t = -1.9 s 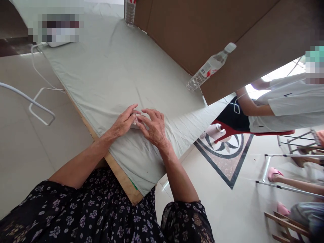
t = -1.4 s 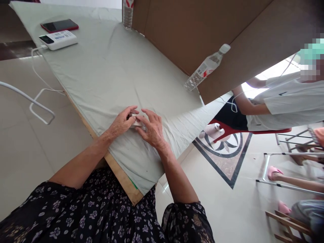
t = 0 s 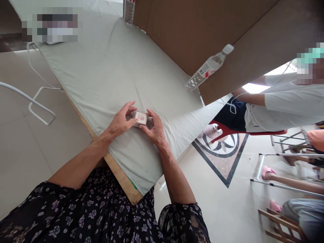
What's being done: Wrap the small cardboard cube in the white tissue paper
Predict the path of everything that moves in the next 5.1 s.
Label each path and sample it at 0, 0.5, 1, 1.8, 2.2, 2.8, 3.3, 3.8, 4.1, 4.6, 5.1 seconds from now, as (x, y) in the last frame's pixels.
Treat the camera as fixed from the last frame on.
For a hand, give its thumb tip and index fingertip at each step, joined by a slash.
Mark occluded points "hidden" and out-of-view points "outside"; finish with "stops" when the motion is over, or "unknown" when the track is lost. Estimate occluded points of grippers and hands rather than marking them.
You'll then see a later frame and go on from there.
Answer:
small cardboard cube with red print: (141, 119) (139, 118) (137, 118) (139, 123) (136, 129) (142, 118) stops
white tissue paper: (141, 120) (139, 119) (137, 118) (145, 115) (146, 114) (144, 114) (148, 113) (147, 108) (146, 109) (147, 115) (141, 114)
left hand: (136, 120)/(136, 102) (136, 122)/(137, 103) (140, 120)/(138, 104) (141, 127)/(143, 105) (141, 123)/(142, 113) (136, 114)/(137, 107) (137, 119)/(133, 114) (124, 104)/(123, 105) (125, 106)/(126, 101) (133, 111)/(132, 116) (121, 129)/(119, 121)
right hand: (138, 124)/(145, 109) (144, 119)/(140, 118) (143, 113)/(140, 116) (153, 93)/(150, 96) (155, 84)/(154, 90) (155, 111)/(152, 112) (160, 112)/(158, 113) (165, 108)/(164, 107) (163, 111)/(163, 108) (144, 139)/(139, 137) (145, 136)/(140, 130)

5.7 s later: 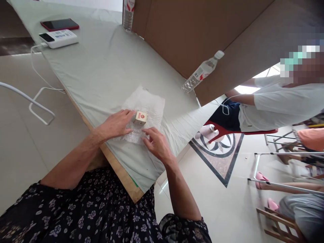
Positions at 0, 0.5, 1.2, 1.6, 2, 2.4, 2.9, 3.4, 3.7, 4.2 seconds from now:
small cardboard cube with red print: (141, 119) (163, 113) (174, 118) (174, 118) (174, 118) (171, 117) (138, 119) stops
left hand: (130, 129)/(137, 117) (132, 131)/(134, 114) (131, 132)/(131, 119) (134, 129)/(136, 116) (132, 133)/(134, 114) (132, 133)/(134, 113) (132, 133)/(134, 112) (132, 131)/(134, 112) (129, 132)/(133, 117) (137, 117)/(134, 119)
right hand: (143, 136)/(141, 130) (158, 117)/(163, 107) (137, 134)/(140, 120) (137, 134)/(140, 120) (164, 124)/(166, 118) (166, 121)/(172, 113) (138, 124)/(140, 114) (141, 128)/(143, 115) (141, 143)/(137, 142) (147, 118)/(146, 121)

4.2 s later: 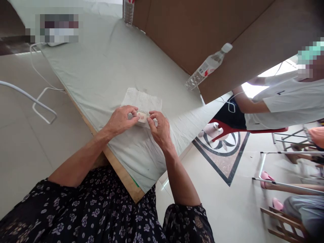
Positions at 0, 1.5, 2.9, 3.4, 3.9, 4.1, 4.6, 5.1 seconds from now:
left hand: (138, 117)/(135, 119) (124, 115)/(124, 109) (132, 114)/(130, 112) (129, 117)/(125, 116) (132, 118)/(138, 116) (129, 121)/(139, 119) (138, 120)/(140, 118) (137, 120)/(140, 120)
right hand: (148, 118)/(147, 120) (137, 124)/(135, 121) (137, 123)/(135, 119) (139, 123)/(135, 121) (139, 125)/(136, 118) (141, 125)/(137, 118) (159, 120)/(157, 117) (153, 120)/(163, 113)

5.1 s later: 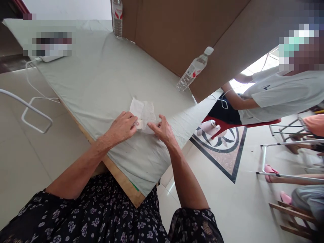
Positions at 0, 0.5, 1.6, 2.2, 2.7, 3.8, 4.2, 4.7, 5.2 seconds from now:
left hand: (133, 124)/(135, 124) (134, 124)/(138, 123) (134, 124)/(141, 119) (134, 126)/(142, 126) (136, 124)/(141, 113) (138, 124)/(136, 114) (136, 125)/(140, 115) (137, 125)/(140, 117) (137, 125)/(140, 119)
right hand: (148, 122)/(158, 115) (147, 125)/(155, 113) (147, 123)/(155, 112) (147, 122)/(155, 110) (141, 121)/(149, 108) (141, 132)/(139, 113) (145, 121)/(140, 110) (139, 110)/(142, 108) (138, 107)/(139, 107)

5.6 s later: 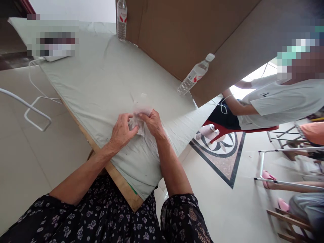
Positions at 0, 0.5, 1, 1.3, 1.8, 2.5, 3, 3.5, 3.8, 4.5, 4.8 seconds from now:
white tissue paper: (140, 118) (136, 132) (139, 125) (138, 125) (138, 125) (138, 126) (137, 127) (136, 128) (136, 129) (134, 129) (136, 125)
left hand: (136, 126)/(133, 116) (129, 132)/(135, 125) (135, 129)/(136, 124) (137, 127)/(138, 116) (137, 127)/(134, 112) (137, 125)/(136, 111) (136, 127)/(134, 111) (135, 127)/(135, 111) (136, 127)/(137, 112) (135, 123)/(136, 113) (130, 116)/(130, 111)
right hand: (138, 114)/(138, 113) (136, 137)/(134, 128) (140, 122)/(139, 124) (141, 118)/(142, 125) (134, 132)/(137, 119) (140, 125)/(146, 111) (138, 125)/(142, 115) (139, 118)/(138, 120) (138, 119)/(137, 121) (135, 135)/(133, 127) (139, 129)/(137, 122)

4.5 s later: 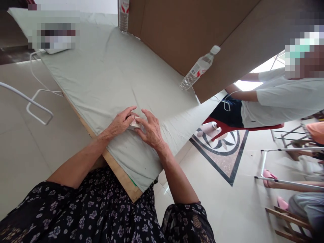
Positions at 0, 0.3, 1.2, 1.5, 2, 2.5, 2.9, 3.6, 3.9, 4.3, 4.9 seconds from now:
small cardboard cube with red print: (135, 124) (138, 119) (142, 117) stops
white tissue paper: (135, 124) (137, 119) (142, 117) stops
left hand: (136, 117)/(137, 107) (131, 110)/(131, 105) (139, 116)/(140, 105) (139, 116)/(139, 106) (138, 117)/(138, 106) (137, 120)/(137, 105) (137, 120)/(137, 105) (137, 122)/(138, 105) stops
right hand: (136, 129)/(134, 121) (140, 123)/(138, 116) (144, 120)/(145, 112) (142, 122)/(140, 115) (148, 121)/(146, 117) (144, 122)/(144, 115) (146, 122)/(143, 118) (140, 123)/(148, 106) (140, 124)/(146, 109) (146, 120)/(144, 115) (146, 110)/(144, 112)

